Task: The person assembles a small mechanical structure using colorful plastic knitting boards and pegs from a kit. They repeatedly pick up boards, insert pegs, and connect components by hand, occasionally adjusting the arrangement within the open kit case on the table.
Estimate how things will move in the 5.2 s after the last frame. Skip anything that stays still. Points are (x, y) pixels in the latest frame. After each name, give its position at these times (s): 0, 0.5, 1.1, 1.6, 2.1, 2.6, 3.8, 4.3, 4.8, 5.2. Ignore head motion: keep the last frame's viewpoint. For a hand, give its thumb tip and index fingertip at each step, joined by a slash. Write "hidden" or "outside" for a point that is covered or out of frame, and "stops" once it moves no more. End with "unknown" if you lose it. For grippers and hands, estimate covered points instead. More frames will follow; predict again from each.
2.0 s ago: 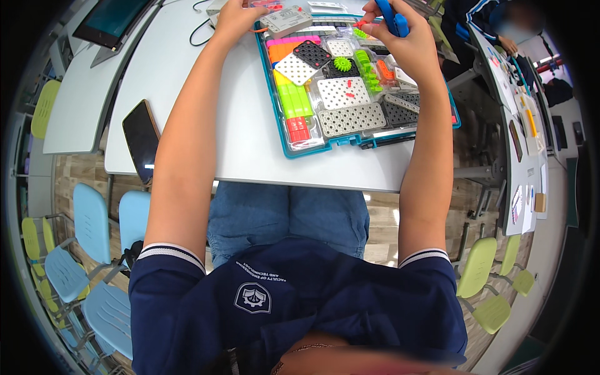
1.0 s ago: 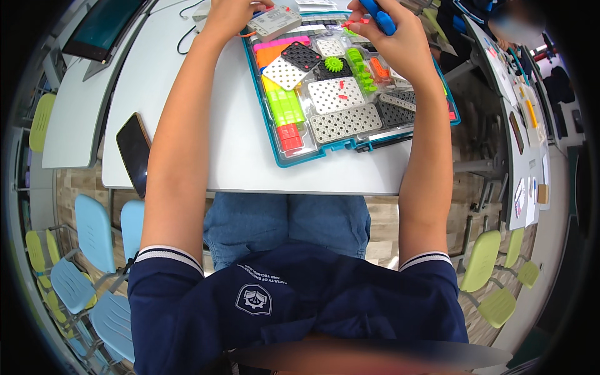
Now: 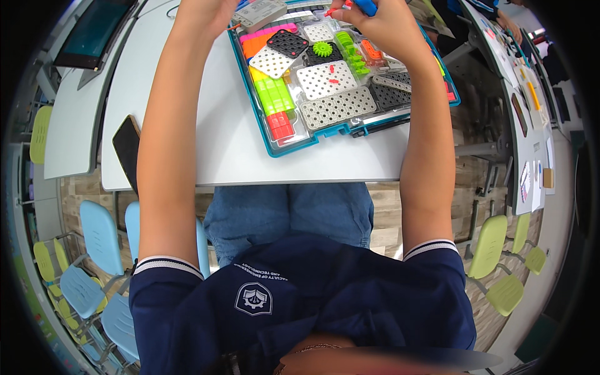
blue-handled rivet pliers: (366, 6) (365, 7) (363, 9) (374, 0) (369, 0) (361, 2) (365, 0) (343, 6) (338, 8) (331, 13)
joined black and white perforated boards: (279, 53) (279, 53) (288, 60) (305, 13) (277, 11) (281, 13) (303, 10) (293, 19) (297, 21) (290, 17)
small red peg: (329, 13) (332, 12) (335, 13) outside hidden hidden hidden hidden hidden hidden
red axle connector: hidden hidden hidden hidden hidden hidden (251, 11) (300, 2) (298, 5) (296, 8)
left hand: outside outside/(280, 6) (298, 66)/(264, 48) (302, 7)/(297, 8) (290, 4)/(284, 6) (294, 7)/(285, 14) outside (293, 14)/(287, 1) (294, 16)/outside (286, 18)/(282, 3)
right hand: (333, 12)/outside (334, 13)/outside (339, 12)/outside (333, 0)/outside outside outside (310, 9)/outside (297, 17)/(317, 4) (302, 19)/(320, 4) (294, 21)/(312, 8)

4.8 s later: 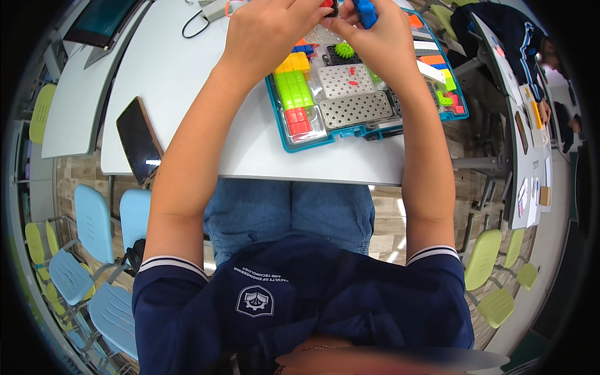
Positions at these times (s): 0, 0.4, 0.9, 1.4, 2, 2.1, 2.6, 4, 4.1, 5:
blue-handled rivet pliers: (365, 12) (358, 16) (348, 20) (346, 22) (400, 15) (402, 15) (398, 17) (389, 18) (389, 18) (397, 16)
joined black and white perforated boards: (327, 19) (322, 14) (322, 12) (322, 11) (347, 17) (349, 20) (347, 20) (339, 23) stops
red axle connector: (327, 4) (324, 6) hidden hidden (362, 2) (363, 2) (360, 4) hidden hidden hidden
left hand: (320, 14)/outside (313, 15)/(312, 0) outside/(297, 9) outside/(301, 12) outside outside outside (303, 18)/(303, 13) (305, 18)/(304, 13) (313, 12)/(310, 5)
right hand: (328, 18)/(347, 6) (321, 19)/(341, 8) (324, 18)/(339, 6) (327, 20)/(339, 3) (356, 19)/(378, 11) (359, 22)/(380, 13) (356, 22)/(376, 15) (348, 20)/(365, 12) (348, 20)/(365, 12) (351, 19)/(370, 7)

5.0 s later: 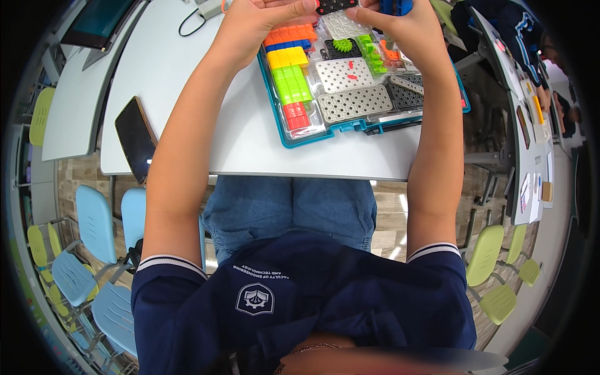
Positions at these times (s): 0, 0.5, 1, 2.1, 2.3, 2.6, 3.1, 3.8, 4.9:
blue-handled rivet pliers: (395, 8) (395, 9) (396, 10) (332, 60) (368, 23) (385, 12) (388, 12) (373, 43) (376, 45)
joined black and white perforated boards: (338, 14) (338, 17) (340, 15) (313, 16) (319, 18) (323, 10) (322, 13) (318, 9) (317, 9)
small red peg: (351, 65) (351, 65) (351, 65) (331, 86) (336, 47) (335, 15) (336, 16) (327, 9) (327, 9)
left hand: (309, 7)/outside outside/(306, 3) (304, 5)/outside (301, 1)/outside (313, 9)/(309, 0) (324, 20)/(321, 3) (320, 21)/outside (307, 14)/outside (314, 10)/outside
right hand: (348, 13)/(367, 0) (348, 16)/(370, 1) (349, 15)/(370, 1) (331, 80)/(318, 42) (342, 50)/(336, 23) (342, 17)/(356, 14) (341, 18)/(356, 16) (330, 11)/(333, 5) (335, 12)/(332, 12)

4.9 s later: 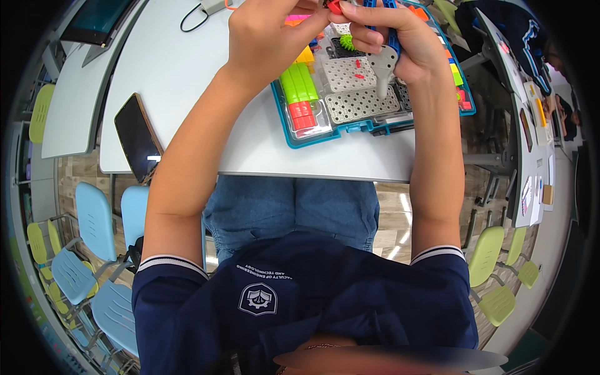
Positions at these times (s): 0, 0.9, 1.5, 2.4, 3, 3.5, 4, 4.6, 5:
blue-handled rivet pliers: (384, 45) (373, 5) (372, 3) (377, 3) (378, 9) (371, 10) (368, 15) (355, 16) (357, 15)
red axle connector: (334, 7) hidden hidden outside outside outside hidden hidden hidden
left hand: (321, 7)/outside outside outside (304, 3)/outside (321, 7)/outside (324, 7)/(322, 0) (330, 9)/outside (328, 15)/(325, 3) (325, 13)/(323, 4)
right hand: (344, 9)/(340, 10) outside (339, 4)/(341, 2) (348, 10)/(355, 16) outside (367, 16)/outside (340, 3)/outside (337, 7)/outside (336, 3)/outside

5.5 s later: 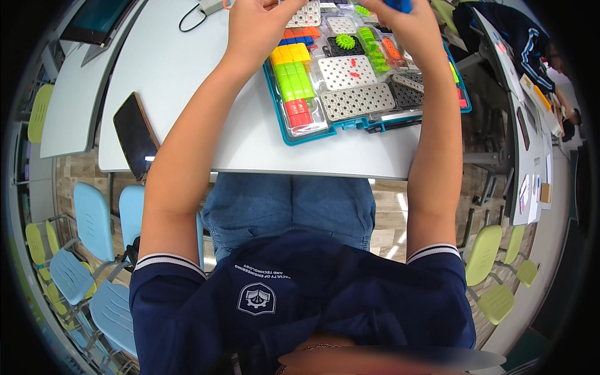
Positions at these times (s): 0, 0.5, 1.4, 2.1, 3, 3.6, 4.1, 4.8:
blue-handled rivet pliers: (397, 6) (391, 8) (430, 11) (398, 7) (396, 4) outside (427, 3) (406, 2)
joined black and white perforated boards: (304, 11) (309, 11) (310, 10) (312, 11) (314, 11) (316, 6) (325, 12) (322, 3)
red axle connector: hidden (293, 2) outside outside outside outside (307, 1) outside
red axle connector: hidden (330, 1) (330, 10) (331, 7) (333, 7) outside outside outside
left hand: outside (305, 9)/outside (304, 10)/outside (315, 11)/outside (311, 10)/outside (314, 3)/outside (318, 1)/(328, 5) outside
right hand: outside (371, 9)/(386, 0) (429, 23)/(429, 12) (395, 18)/outside (394, 14)/(380, 2) outside outside outside

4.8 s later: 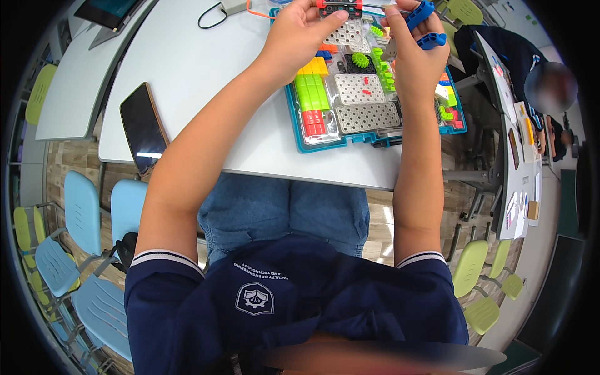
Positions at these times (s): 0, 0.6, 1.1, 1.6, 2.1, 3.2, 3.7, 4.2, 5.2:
blue-handled rivet pliers: (421, 29) (418, 30) (420, 28) (419, 28) (417, 28) (367, 45) (388, 34) (386, 33) (395, 46)
joined black and white perforated boards: (342, 20) (340, 18) (340, 20) (342, 20) (343, 21) (316, 8) (317, 11) (324, 14) (324, 19)
green gear: (360, 60) (360, 60) (360, 60) (360, 60) (360, 60) (356, 59) (369, 75) (369, 75) (375, 49)
thin metal axle: (364, 6) (357, 6) (355, 8) (354, 9) (352, 9) (325, 8) (323, 10) (318, 13) (331, 19)
red axle connector: (321, 4) (319, 3) (321, 4) (324, 5) (325, 5) hidden (302, 7) (307, 10) hidden
red axle connector: (359, 5) (359, 4) (360, 8) (364, 9) (364, 12) (341, 11) (342, 16) (348, 21) (343, 22)
left hand: (337, 15)/(338, 8) (337, 15)/(332, 2) (339, 16)/(335, 4) (342, 17)/(336, 3) (342, 19)/(337, 5) (320, 10)/outside (315, 15)/outside (319, 20)/(324, 4) (321, 25)/(326, 5)

